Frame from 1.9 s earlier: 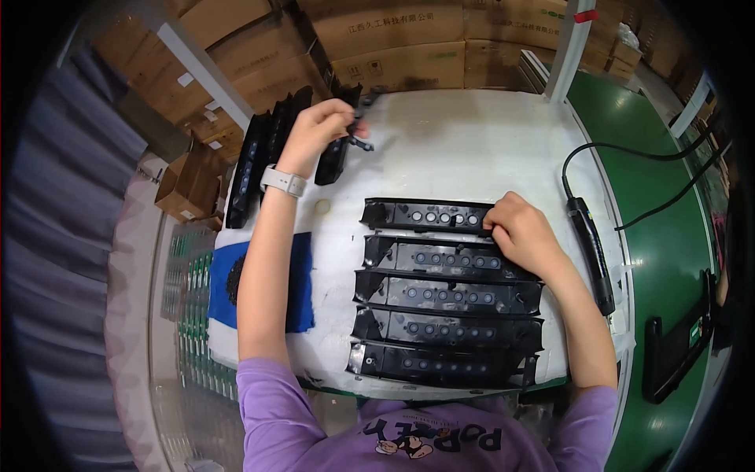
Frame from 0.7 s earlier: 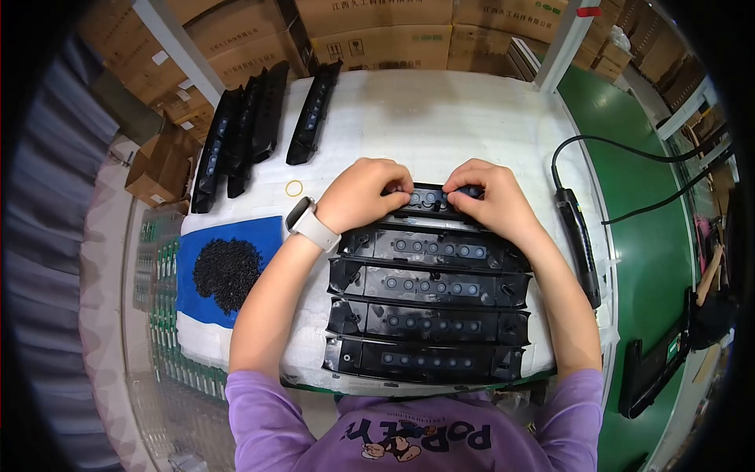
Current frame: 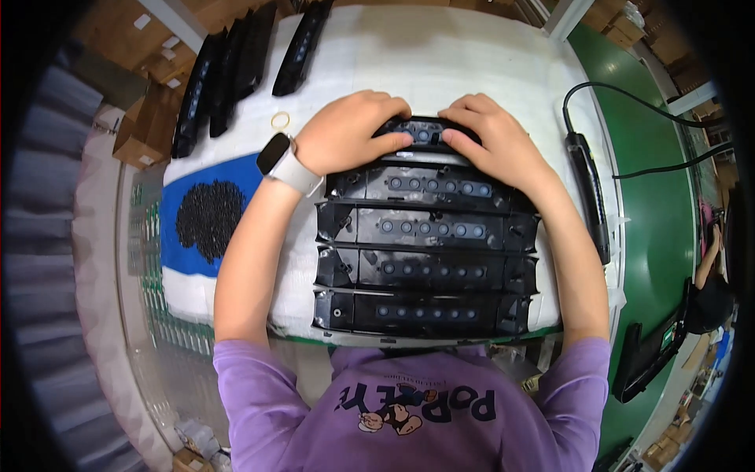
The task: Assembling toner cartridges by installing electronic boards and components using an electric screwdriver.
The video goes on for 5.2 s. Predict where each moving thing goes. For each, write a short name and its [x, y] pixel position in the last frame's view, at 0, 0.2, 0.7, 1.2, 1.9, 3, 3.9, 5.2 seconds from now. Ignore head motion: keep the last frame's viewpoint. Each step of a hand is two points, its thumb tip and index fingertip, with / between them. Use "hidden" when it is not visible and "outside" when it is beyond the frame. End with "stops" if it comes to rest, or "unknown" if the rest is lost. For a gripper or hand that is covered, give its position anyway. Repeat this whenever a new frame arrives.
clear plastic tray: hidden hidden [182, 394] [182, 394] [187, 417] [226, 400] [247, 410] [254, 408]
left hand: [409, 137]/[403, 117] [394, 139]/[390, 114] [176, 319]/[167, 324] [238, 361]/[215, 356] [236, 374]/[216, 369] [232, 410]/[217, 406] [204, 373]/[200, 378] [208, 368]/[204, 373]
right hand: [451, 134]/[450, 118] [448, 140]/[441, 113] [451, 217]/[418, 183] [331, 425]/[318, 418] [218, 331]/[222, 328] [251, 323]/[252, 316] [270, 329]/[272, 331] [275, 336]/[277, 335]

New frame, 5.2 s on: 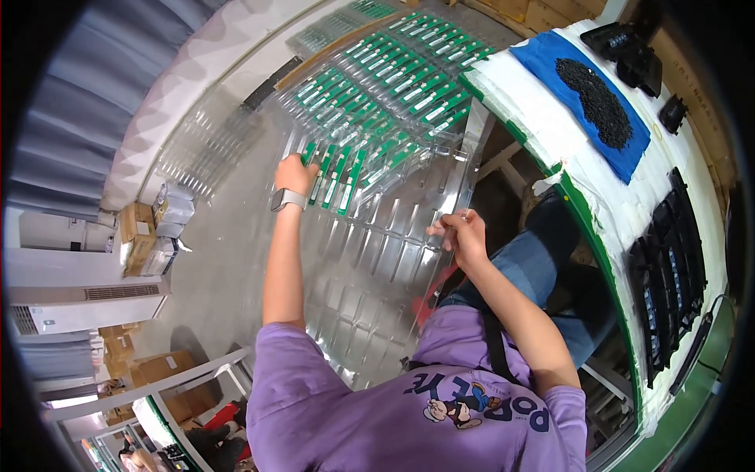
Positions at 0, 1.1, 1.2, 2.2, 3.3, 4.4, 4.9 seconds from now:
clear plastic tray: [377, 250] [380, 248] [381, 247] [390, 250] [355, 251] hidden hidden
bunch of green circuit boards: [314, 165] [342, 171] [343, 170] [352, 177] [257, 264] [669, 266] [703, 225]
green circuit board: hidden hidden hidden hidden hidden [677, 284] [729, 271]
left hand: [316, 164]/[301, 165] [347, 178]/[330, 171] [346, 179]/[330, 172] [359, 182]/[336, 176] [250, 251]/[251, 250] [679, 261]/[678, 260] [712, 220]/[707, 231]
right hand: [448, 215]/[449, 217] [451, 225]/[460, 219] [451, 225]/[460, 219] [449, 235]/[460, 232] [373, 267]/[378, 243] [681, 314]/[695, 301] [720, 277]/[729, 270]

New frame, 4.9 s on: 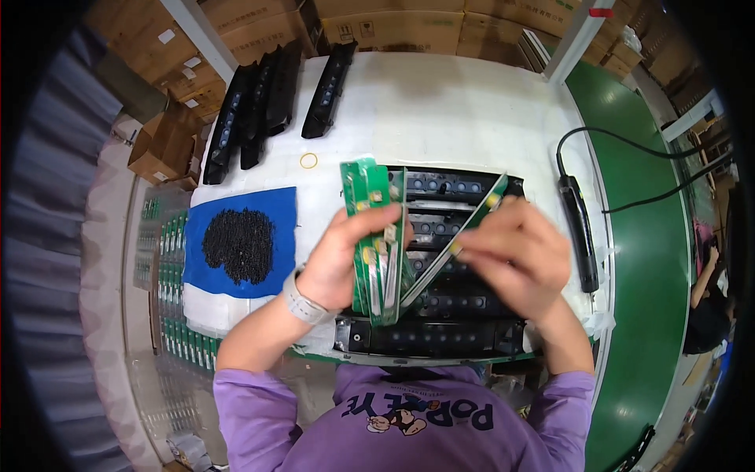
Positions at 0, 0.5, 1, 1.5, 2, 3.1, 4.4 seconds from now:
bunch of green circuit boards: [375, 240] [304, 130] [336, 126] [378, 151] [410, 183] [419, 206] [404, 191]
green circuit board: [460, 240] [436, 178] [436, 178] [443, 184] stops
green circuit board: hidden [328, 124] [370, 131] [406, 157] [436, 185] [454, 174] [433, 303]
left hand: [391, 204]/[399, 219] [297, 68]/[316, 91] [362, 99]/[370, 106] [403, 127]/[407, 130] [431, 155]/[444, 161] [449, 179]/[463, 174] [418, 154]/[437, 143]
right hand: [463, 247]/[464, 234] [455, 178]/[455, 173] [449, 183]/[450, 181] [460, 174]/[456, 166] [448, 208]/[437, 191] [475, 182]/[473, 171] [452, 305]/[458, 300]

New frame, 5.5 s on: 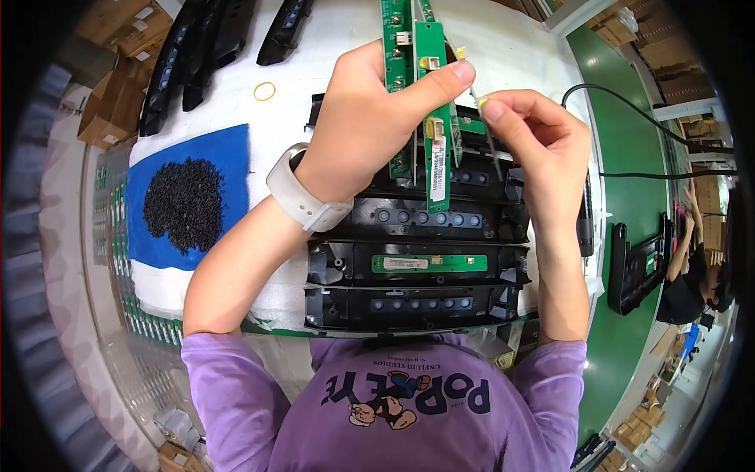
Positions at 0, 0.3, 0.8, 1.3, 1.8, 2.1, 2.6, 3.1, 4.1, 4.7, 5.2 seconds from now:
bunch of green circuit boards: [420, 100] [367, 63] [347, 54] [381, 76] [394, 87] [399, 97] [365, 85] [381, 103] [403, 112] [427, 141] [426, 146]
green circuit board: [481, 112] [481, 123] [435, 176] stops
green circuit board: hidden [405, 64] [399, 49] [441, 84] [449, 75] [463, 78] [428, 219] stops
green circuit board: hidden hidden hidden hidden hidden hidden [374, 85] [388, 105] [412, 116] [436, 152] [451, 208]
left hand: [462, 72]/[455, 63] [383, 3]/outside outside [432, 44]/[434, 34] [468, 71]/[449, 91] [464, 73]/[460, 88] [352, 8]/[381, 26] [375, 21]/[401, 34] [410, 39]/[439, 51] [446, 71]/[469, 94] [450, 81]/[481, 117]
right hand: [489, 107]/[486, 102] [505, 146]/[505, 138] [456, 181]/[460, 178] [464, 173]/[477, 170] [453, 126]/[472, 96] [478, 103]/[490, 97] [455, 230]/[459, 223] [444, 228]/[447, 221] [462, 219]/[477, 211] [465, 163]/[455, 134] [481, 194]/[486, 161]

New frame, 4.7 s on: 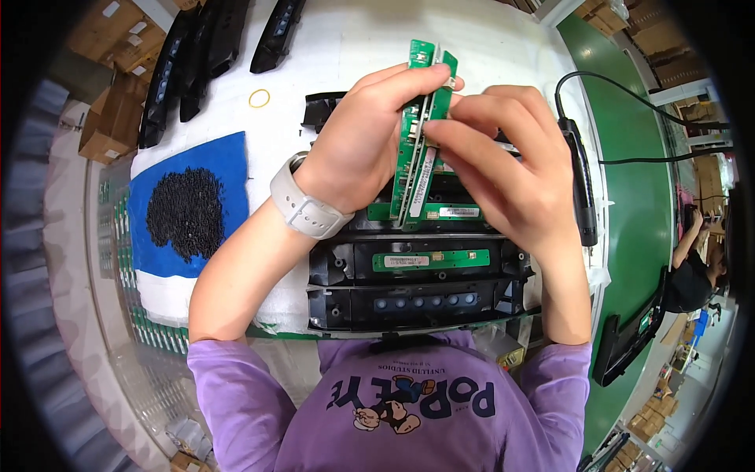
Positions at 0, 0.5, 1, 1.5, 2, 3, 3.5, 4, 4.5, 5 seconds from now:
bunch of green circuit boards: [421, 132] [418, 144] [369, 105] [334, 82] [309, 67] [290, 95] stops
green circuit board: [429, 142] [441, 201] [421, 307] [419, 302] [421, 304] [432, 308] stops
black electric screwdriver: [582, 182] [582, 182] [582, 182] [582, 182] [582, 182] [582, 182] [576, 161] [564, 156] [574, 157] [693, 113]
pinch of small black screws: hidden hidden hidden hidden hidden [178, 202] [200, 148] [233, 164] [242, 166] [423, 101]
left hand: [434, 61]/[460, 83] [439, 71]/[474, 105] [337, 34]/[316, 33] [335, 43]/[317, 39] [320, 72]/[303, 61] [179, 203]/[174, 202] [193, 152]/[202, 147] [223, 157]/[233, 168] [232, 164]/[246, 169] [415, 100]/[427, 95]
right hand: [460, 151]/[446, 122] [478, 181]/[479, 146] [450, 311]/[451, 298] [446, 306]/[446, 295] [445, 307]/[445, 296] [480, 277]/[484, 271] [571, 176]/[591, 168] [555, 167]/[574, 165] [565, 179]/[577, 166] unknown

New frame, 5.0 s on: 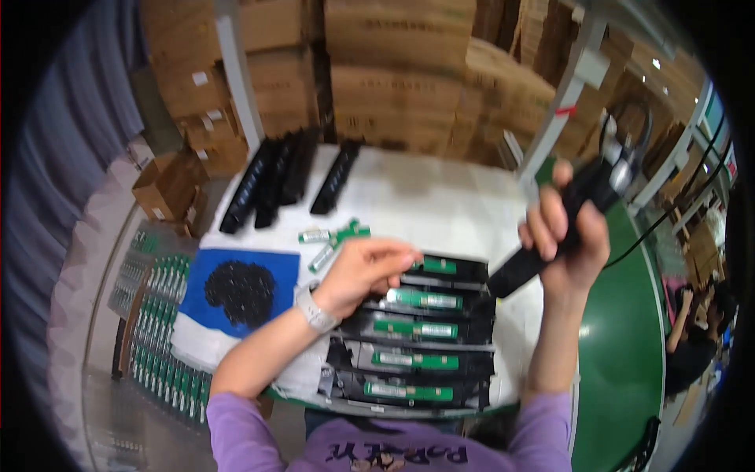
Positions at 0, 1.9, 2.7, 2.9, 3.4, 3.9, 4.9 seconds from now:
black electric screwdriver: [560, 227] [522, 229] [514, 233] [514, 233] [513, 226] [499, 216] [472, 207]
pinch of small black screws: [415, 260] [426, 284] [423, 284] [423, 284] [424, 293] [421, 286] hidden
left hand: [410, 259]/[419, 256] [421, 288]/[425, 282] [420, 287]/[423, 281] [420, 288]/[422, 283] [421, 298]/[423, 295] [415, 290]/[418, 291] [410, 268]/[409, 268]
right hand: [594, 208]/[560, 175] [553, 214]/[530, 193] [540, 218]/[520, 191] [541, 221]/[517, 199] [526, 204]/[507, 186] [502, 191]/[487, 185] [442, 213]/[445, 208]

